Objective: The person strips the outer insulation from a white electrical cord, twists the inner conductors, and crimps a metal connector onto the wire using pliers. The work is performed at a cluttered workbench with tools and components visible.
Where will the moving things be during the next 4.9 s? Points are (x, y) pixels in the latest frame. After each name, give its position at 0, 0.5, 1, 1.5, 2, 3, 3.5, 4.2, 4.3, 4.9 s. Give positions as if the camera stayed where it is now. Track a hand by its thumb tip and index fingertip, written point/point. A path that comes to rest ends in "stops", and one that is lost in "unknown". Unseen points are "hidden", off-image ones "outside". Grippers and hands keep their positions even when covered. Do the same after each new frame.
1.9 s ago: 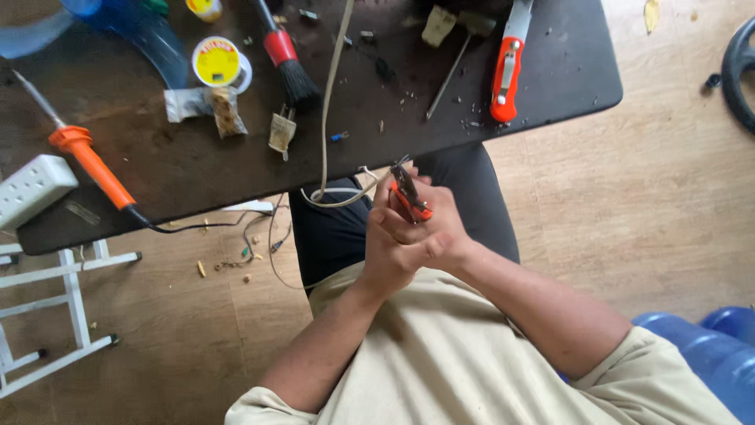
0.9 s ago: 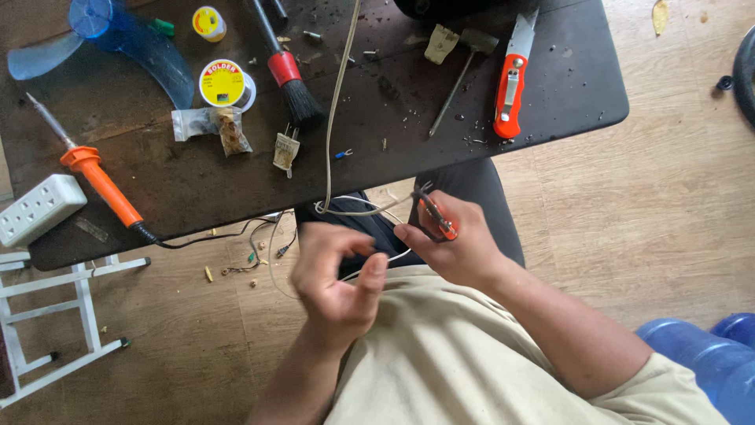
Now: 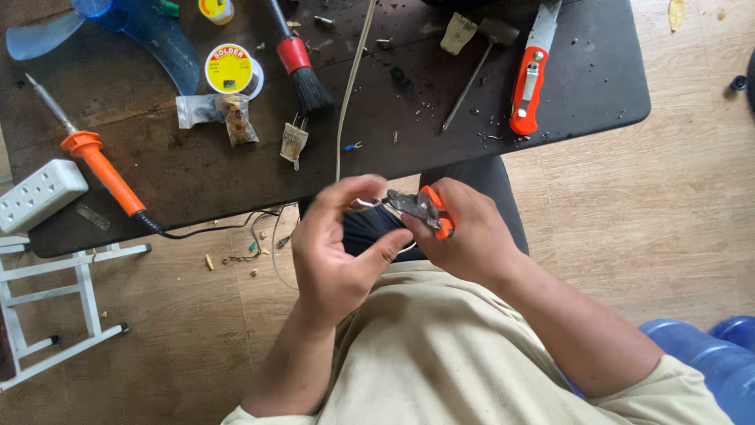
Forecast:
orange-handled wire stripper pliers: (425, 209) (420, 207) (477, 219) (517, 223) (491, 192) (484, 188) (489, 185) (496, 160) (494, 164) (476, 208)
white electrical cord: (339, 177) (331, 200) (341, 190) (326, 196) stops
left hand: (404, 232)/(369, 187) (427, 253)/(442, 245) (383, 219)/(382, 207) (414, 237)/(412, 223) (426, 239)/(416, 230) (418, 240)/(411, 233) (418, 240)/(406, 232) (403, 233)/(394, 216) (405, 232)/(397, 216) (397, 246)/(396, 251)
right hand: (407, 217)/(435, 210) (429, 222)/(435, 197) (436, 244)/(441, 213) (443, 230)/(455, 216) (433, 234)/(441, 226) (428, 232)/(434, 228) (429, 233)/(430, 222) (448, 211)/(447, 193) (446, 215)/(445, 196) (425, 235)/(430, 225)

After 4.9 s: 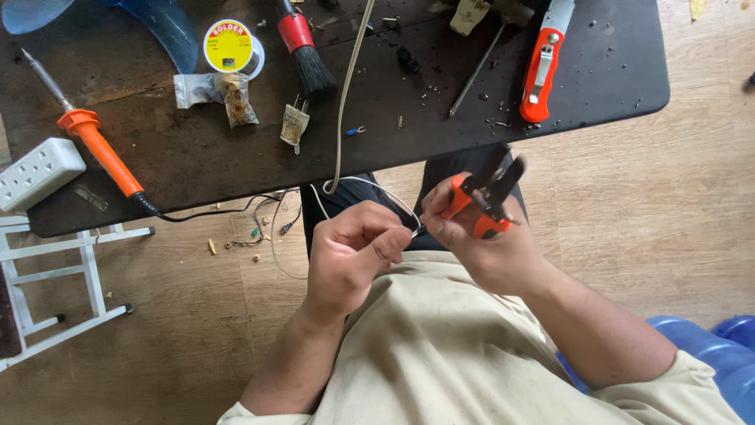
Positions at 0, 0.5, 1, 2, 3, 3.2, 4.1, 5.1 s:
orange-handled wire stripper pliers: (485, 198) (474, 192) (475, 197) (477, 210) (493, 201) (519, 223) (536, 251) (546, 228)
left hand: (401, 236)/(401, 241) (417, 244)/(411, 220) (409, 241)/(401, 235) (415, 249)/(403, 235) (413, 241)/(405, 233) (417, 244)/(412, 229) (425, 256)/(420, 250) (424, 250)/(411, 233)
right hand: (431, 226)/(436, 215) (424, 227)/(425, 219) (418, 233)/(423, 224) (428, 233)/(432, 220) (432, 232)/(438, 225) (441, 232)/(450, 215) (450, 249)/(462, 242) (449, 248)/(466, 219)

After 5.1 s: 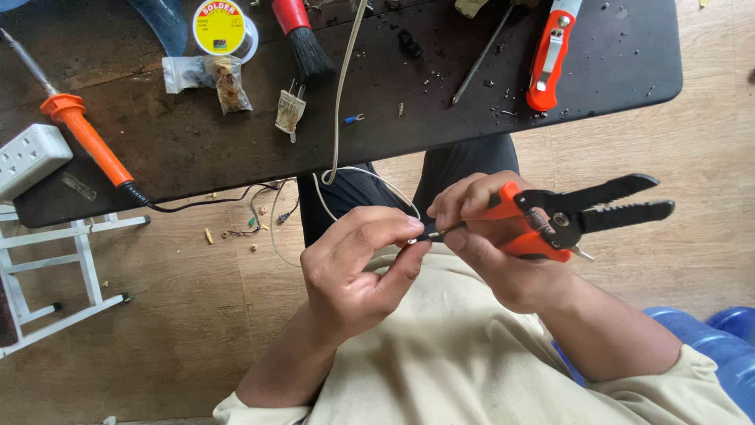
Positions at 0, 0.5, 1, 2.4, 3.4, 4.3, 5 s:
orange-handled wire stripper pliers: (554, 221) (542, 222) (539, 221) (706, 79) (636, 46) stops
orange utility knife: (550, 50) (550, 50) (550, 50) (550, 50) (453, 136) stops
white electrical cord: (329, 176) (329, 175) (328, 175) (341, 150) stops
left hand: (425, 241)/(412, 223) (428, 239)/(418, 224) (425, 240)/(417, 229) (410, 166)/(408, 150) (412, 147)/(409, 138) (420, 140)/(415, 137) (419, 140)/(414, 135)
right hand: (451, 240)/(470, 210) (447, 244)/(463, 211) (444, 248)/(460, 214) (536, 70)/outside (432, 153)/(427, 95) (482, 143)/(477, 128) (479, 145)/(476, 129)

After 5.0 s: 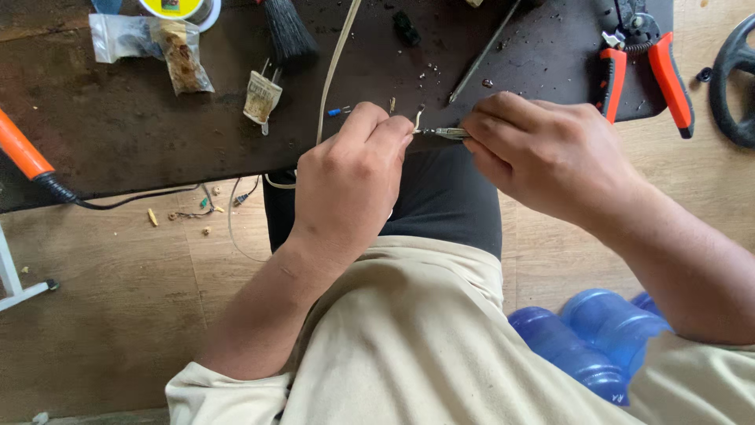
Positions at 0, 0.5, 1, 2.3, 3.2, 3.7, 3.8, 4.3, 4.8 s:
orange utility knife: (455, 133) (454, 133) (454, 134) (448, 130) (447, 131) (444, 133) (446, 130) (477, 104) (566, 42)
right hand: (474, 146)/(472, 128) (469, 144)/(467, 125) (470, 147)/(467, 128) (467, 147)/(468, 123) (468, 148)/(470, 126) (474, 151)/(486, 136) (472, 148)/(481, 131) (502, 129)/(488, 97) (560, 124)/(672, 24)

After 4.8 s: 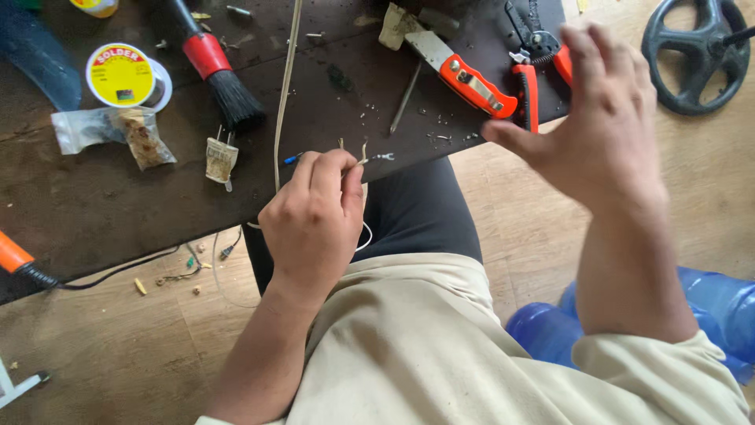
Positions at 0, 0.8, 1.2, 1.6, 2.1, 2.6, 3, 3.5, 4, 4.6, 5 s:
orange-handled wire stripper pliers: (540, 54) (440, 224) (437, 231) (441, 242) (441, 237) (435, 235) (427, 230) (418, 207) (429, 166) (415, 166) (427, 163)
white electrical cord: (278, 187) (289, 220) (294, 219) (295, 218) (295, 220) (291, 224) (290, 222) (291, 215) (283, 136) (284, 134) (285, 146)
small metal fork connector: (386, 156) hidden hidden hidden (465, 240) (446, 213) (439, 211) hidden hidden (419, 122) (413, 124)
left hand: (360, 166)/(350, 166) (416, 218)/(407, 198) (418, 244)/(408, 228) (420, 258)/(412, 241) (417, 253)/(412, 233) (409, 246)/(413, 223) (405, 242)/(404, 223) (396, 218)/(398, 201) (399, 150)/(402, 149) (386, 153)/(390, 157) (365, 153)/(377, 138)
right hand: (498, 132)/(568, 32) (435, 253)/(444, 185) (443, 243)/(449, 172) (438, 254)/(445, 175) (439, 250)/(440, 171) (443, 286)/(401, 206) (437, 273)/(407, 182) (452, 255)/(404, 169) (447, 227)/(407, 155) (434, 220)/(400, 151) (438, 224)/(406, 170)

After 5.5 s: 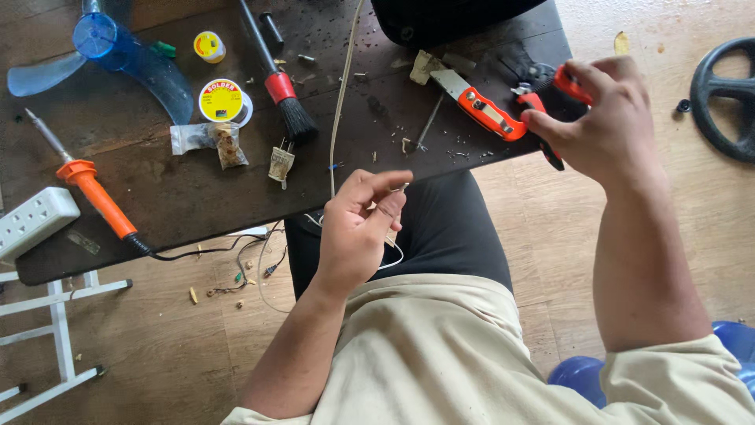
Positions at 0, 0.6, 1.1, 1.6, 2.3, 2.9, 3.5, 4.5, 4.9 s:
orange utility knife: (480, 107) (480, 107) (480, 107) (480, 107) (480, 107) (480, 144) (437, 168) (414, 168) (419, 166)
white electrical cord: (333, 192) (334, 218) (334, 219) (333, 216) (337, 204) (333, 172) (336, 171) (332, 173) (335, 159)
left hand: (404, 196)/(410, 177) (416, 227)/(418, 212) (399, 250)/(410, 241) (395, 244)/(404, 241) (399, 217)/(400, 215) (393, 175)/(391, 168) (396, 177)/(392, 179) (385, 181)/(390, 175) (368, 163)/(382, 158)
right hand: (530, 120)/(572, 74) (430, 223)/(431, 213) (423, 247)/(421, 237) (420, 244)/(417, 236) (427, 201)/(428, 196) (478, 158)/(478, 131) (448, 174)/(452, 158) (461, 174)/(460, 168) (456, 172)/(445, 158)

